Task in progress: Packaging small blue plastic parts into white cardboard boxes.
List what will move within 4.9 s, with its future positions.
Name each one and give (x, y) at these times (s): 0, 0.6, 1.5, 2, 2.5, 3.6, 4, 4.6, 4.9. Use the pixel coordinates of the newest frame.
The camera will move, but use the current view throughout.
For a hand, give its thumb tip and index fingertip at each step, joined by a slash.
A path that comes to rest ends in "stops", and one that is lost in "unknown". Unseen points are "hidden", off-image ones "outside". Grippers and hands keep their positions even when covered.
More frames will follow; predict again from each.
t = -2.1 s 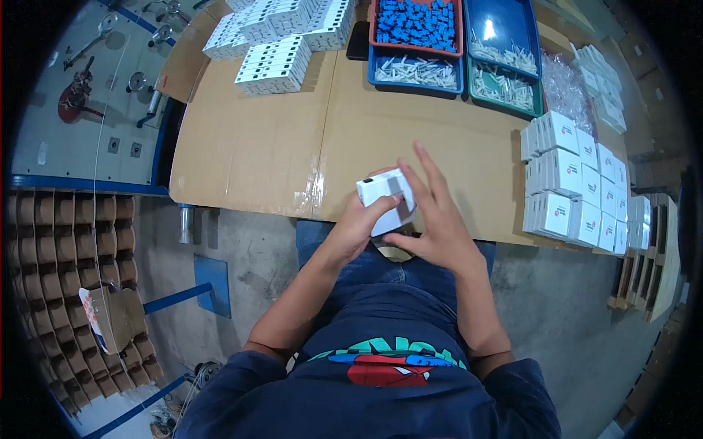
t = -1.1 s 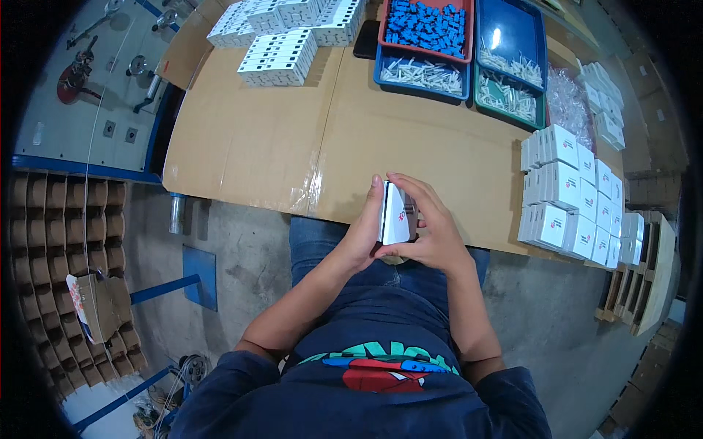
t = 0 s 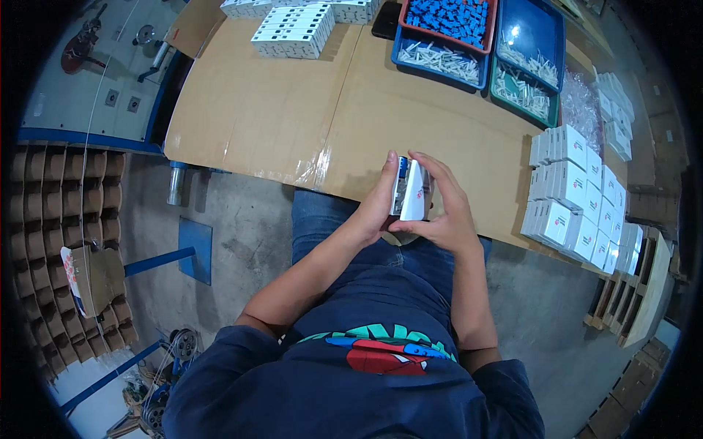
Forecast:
left hand: (389, 151)/(427, 175) (389, 151)/(425, 170) (387, 152)/(422, 168) (412, 190)/(418, 186) (405, 190)/(408, 176) (403, 198)/(412, 170) (400, 205)/(415, 180) (396, 195)/(407, 173) (403, 196)/(410, 177)
right hand: (394, 227)/(417, 155) (391, 227)/(410, 157) (389, 226)/(408, 157) (392, 220)/(410, 155) (393, 204)/(423, 145) (421, 197)/(421, 182) (426, 195)/(420, 178) (420, 194)/(422, 167) (423, 193)/(423, 170)

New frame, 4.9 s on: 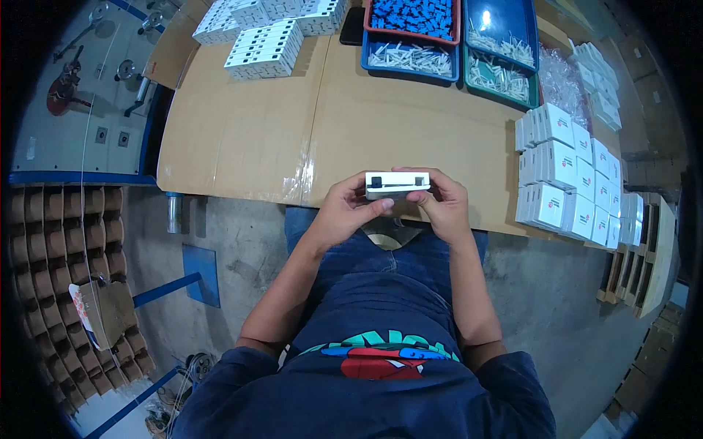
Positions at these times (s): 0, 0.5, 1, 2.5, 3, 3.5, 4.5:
white plastic box with logo and black ports: (397, 184) (397, 187) (397, 186) (375, 191) (375, 190) (376, 190) (381, 213)
left hand: (386, 201)/(391, 182) (385, 201)/(388, 185) (387, 201)/(387, 175) (377, 190)/(375, 175) (381, 196)/(380, 181) (380, 200)/(379, 181) (373, 185)/(396, 187)
right hand: (405, 196)/(403, 173) (403, 200)/(402, 175) (404, 200)/(403, 175) (389, 208)/(388, 198) (391, 206)/(390, 194) (392, 205)/(391, 192) (388, 228)/(392, 185)

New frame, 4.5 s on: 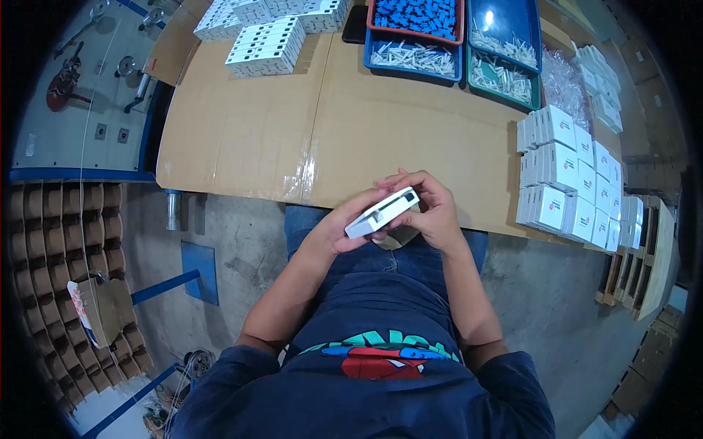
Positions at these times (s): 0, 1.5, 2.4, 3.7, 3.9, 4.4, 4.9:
white plastic box with logo and black ports: (382, 213) (403, 198) (403, 201) (396, 189) (391, 184) (399, 176) (399, 174)
left hand: (374, 184)/(397, 187) (383, 211)/(381, 179) (391, 212)/(391, 186) (387, 186)/(385, 172) (381, 176)/(378, 161) (389, 173)/(390, 156) (391, 176)/(399, 162)
right hand: (390, 228)/(394, 185) (408, 225)/(396, 179) (406, 221)/(402, 185) (404, 191)/(399, 175) (405, 189)/(400, 175) (415, 175)/(409, 165) (416, 169)/(408, 162)

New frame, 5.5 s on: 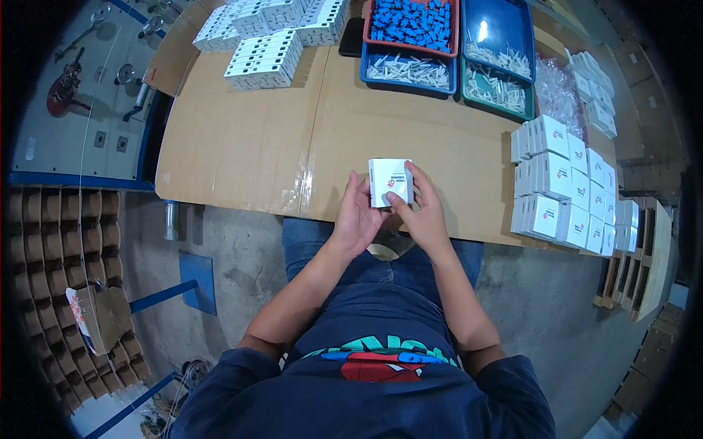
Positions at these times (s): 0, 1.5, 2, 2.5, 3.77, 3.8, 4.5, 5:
white plastic box with logo and black ports: (391, 183) (344, 66) (327, 46) (321, 43) stops
left hand: (353, 172)/(388, 171) (316, 159)/(301, 144) (317, 159)/(302, 144) (318, 159)/(301, 145) (315, 159)/(290, 141) (313, 159)/(289, 141) (391, 242)/(390, 243) (395, 242)/(394, 243)
right hand: (391, 195)/(411, 163) (350, 72)/(356, 63) (336, 49)/(347, 40) (332, 46)/(344, 38) (391, 192)/(388, 186) (390, 192)/(387, 186) (460, 212)/(460, 203) (519, 234)/(542, 220)

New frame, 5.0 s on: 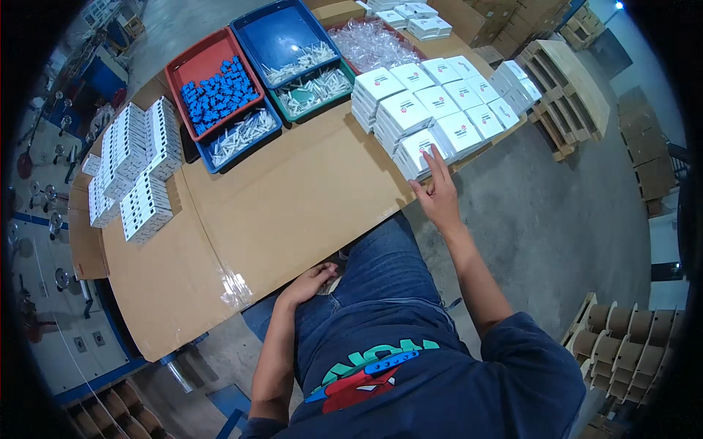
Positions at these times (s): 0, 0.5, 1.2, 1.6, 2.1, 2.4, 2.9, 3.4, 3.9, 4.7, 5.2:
white plastic box with logo: (422, 151) (420, 155) (379, 163) (316, 198) (283, 216) (295, 223) (289, 238) (281, 240) (282, 242) stops
left hand: (332, 269)/(336, 269) (332, 273)/(337, 269) (357, 213)/(353, 194) (333, 204)/(294, 183) (270, 217)/(282, 199) (269, 215)/(320, 206) (270, 225)/(298, 216) (274, 230)/(297, 219) (281, 232)/(291, 220) (284, 234)/(297, 220) (287, 233)/(298, 219)
right hand: (417, 181)/(426, 154) (420, 182)/(423, 161) (397, 186)/(397, 165) (344, 218)/(341, 190) (346, 201)/(339, 191) (319, 235)/(307, 203) (296, 258)/(286, 220) (293, 258)/(273, 224) (303, 262)/(279, 224) (308, 252)/(284, 226) (312, 250)/(285, 224)

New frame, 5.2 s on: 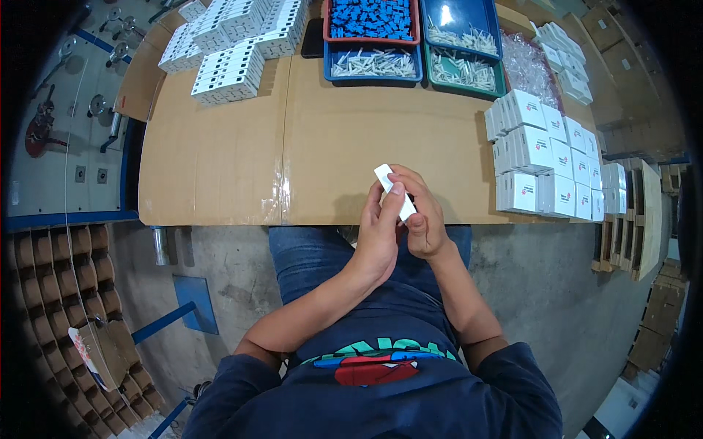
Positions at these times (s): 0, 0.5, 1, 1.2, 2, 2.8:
left hand: (393, 184)/(401, 176) (358, 152)/(401, 170) (357, 161)/(396, 172) (359, 163)/(395, 175) (359, 177)/(367, 154) (390, 188)/(397, 173)
right hand: (415, 217)/(393, 174) (379, 227)/(380, 175) (376, 224)/(374, 182) (377, 222)/(375, 185) (375, 222)/(378, 169) (391, 228)/(383, 175)

